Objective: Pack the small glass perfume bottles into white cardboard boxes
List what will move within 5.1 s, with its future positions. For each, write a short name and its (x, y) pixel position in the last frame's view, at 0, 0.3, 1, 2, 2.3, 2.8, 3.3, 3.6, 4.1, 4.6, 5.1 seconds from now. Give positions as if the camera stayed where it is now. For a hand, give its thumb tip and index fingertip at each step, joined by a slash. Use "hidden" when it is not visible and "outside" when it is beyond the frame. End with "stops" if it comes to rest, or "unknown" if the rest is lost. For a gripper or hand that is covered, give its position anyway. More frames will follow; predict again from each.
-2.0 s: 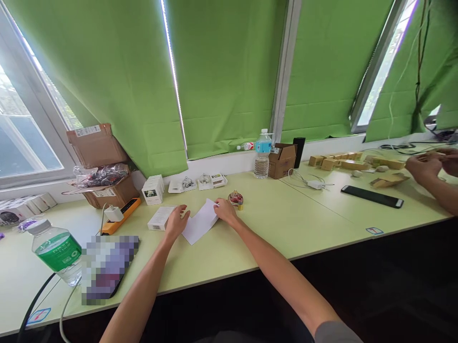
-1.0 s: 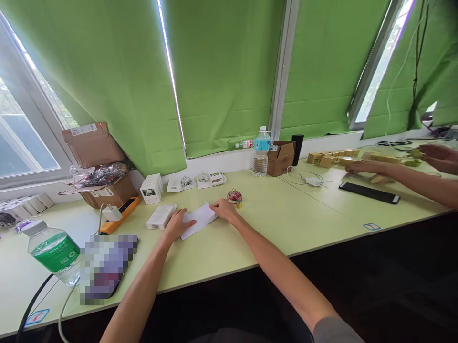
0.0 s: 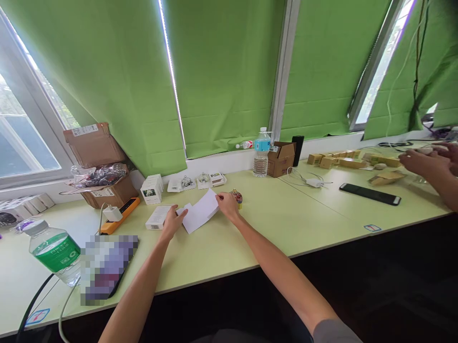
right hand: (218, 197)/(217, 203) (218, 195)/(216, 199) (209, 205)/(209, 205) (208, 206)/(210, 207) (208, 206)/(210, 207) (207, 206)/(208, 207) (205, 207)/(206, 207) (205, 208)/(206, 208) (206, 209)/(207, 210) (205, 209)/(207, 209) (205, 200)/(209, 209)

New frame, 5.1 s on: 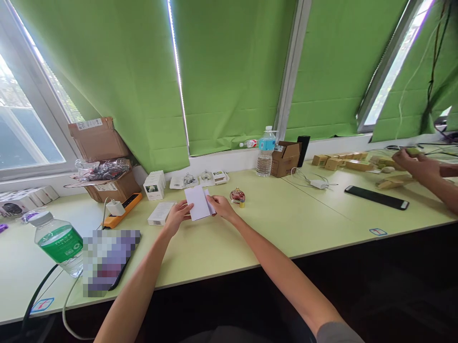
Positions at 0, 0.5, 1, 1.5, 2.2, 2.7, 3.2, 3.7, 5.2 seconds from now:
plain white cardboard insert: (199, 203) (198, 203) (199, 204) (203, 210) (207, 213) stops
small white box with printed text: (162, 212) (162, 212) (162, 212) (162, 212) (163, 213) (164, 210) (176, 198) (184, 201) (193, 206)
left hand: (193, 205)/(194, 201) (192, 205)/(194, 201) (194, 205)/(195, 202) (193, 205)/(194, 202) (179, 206)/(173, 201) (173, 212)/(160, 209) (183, 204)/(168, 194) (192, 207)/(176, 194) (190, 202)/(191, 199)
right hand: (208, 198)/(211, 207) (207, 198)/(209, 208) (204, 207)/(208, 209) (208, 206)/(208, 204) (213, 204)/(213, 202) (212, 204)/(211, 204) (213, 199)/(211, 197) (200, 211)/(197, 207) (200, 215)/(198, 207)

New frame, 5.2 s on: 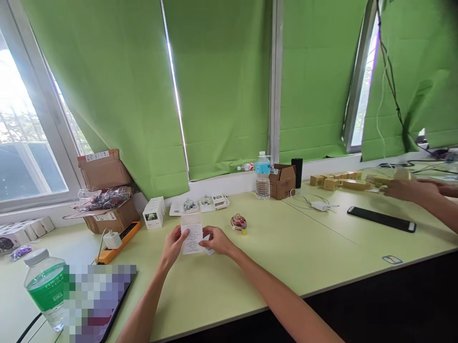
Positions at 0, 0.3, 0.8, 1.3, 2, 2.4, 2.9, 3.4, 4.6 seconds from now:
small white box with printed text: (192, 237) (200, 239) (204, 242) (201, 245) (200, 250) stops
left hand: (189, 232)/(191, 228) (196, 237)/(198, 232) (195, 235)/(200, 233) (196, 237)/(200, 237) (194, 241)/(199, 235) (194, 244)/(201, 237) (194, 243)/(202, 238) (194, 241)/(202, 239) (195, 243)/(198, 237)
right hand: (200, 246)/(198, 236) (204, 238)/(202, 228) (206, 231)/(205, 230) (205, 236)/(205, 236) (207, 238)/(207, 242) (210, 241)/(209, 245) (209, 241)/(208, 245) (209, 241)/(207, 245) (208, 234)/(210, 246)

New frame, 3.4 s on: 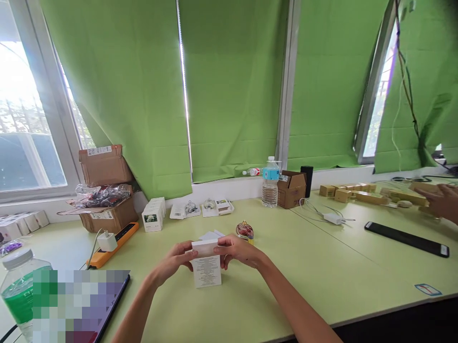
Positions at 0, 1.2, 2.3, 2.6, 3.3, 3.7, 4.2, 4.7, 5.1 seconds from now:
plain white cardboard insert: (213, 236) (213, 236) (213, 236) (213, 236) (221, 248) (221, 253) (222, 250) (221, 244) (221, 234)
small white box with printed text: (207, 266) (207, 267) (207, 265) (201, 258) (199, 252) stops
left hand: (198, 252)/(207, 249) (200, 254)/(203, 246) (203, 266)/(205, 242) (198, 254)/(191, 225) (197, 256)/(196, 247) stops
right hand: (216, 253)/(212, 256) (214, 243)/(215, 257) (217, 234)/(216, 254) (224, 227)/(221, 235) (219, 249)/(226, 242) (219, 245)/(226, 253) (221, 244)/(226, 250) (222, 245)/(224, 245) (222, 238)/(225, 240)

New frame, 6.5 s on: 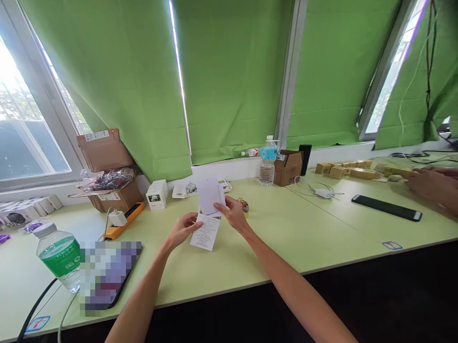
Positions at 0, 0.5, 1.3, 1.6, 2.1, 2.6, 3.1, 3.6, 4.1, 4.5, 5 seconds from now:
plain white cardboard insert: (211, 196) (209, 198) (205, 198) stops

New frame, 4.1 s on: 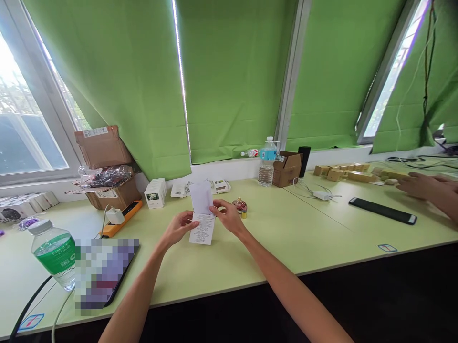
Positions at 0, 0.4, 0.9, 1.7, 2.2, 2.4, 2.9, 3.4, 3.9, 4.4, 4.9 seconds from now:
plain white cardboard insert: (201, 198) (201, 199) (201, 198) (201, 202) (199, 204) (199, 203) (200, 206) (201, 209) (202, 210) stops
left hand: (198, 223)/(201, 216) (198, 223)/(200, 216) (198, 223)/(199, 216) (199, 224)/(199, 217) (198, 220)/(196, 210) (196, 217)/(190, 200) (195, 216)/(195, 207) (195, 217)/(197, 210) stops

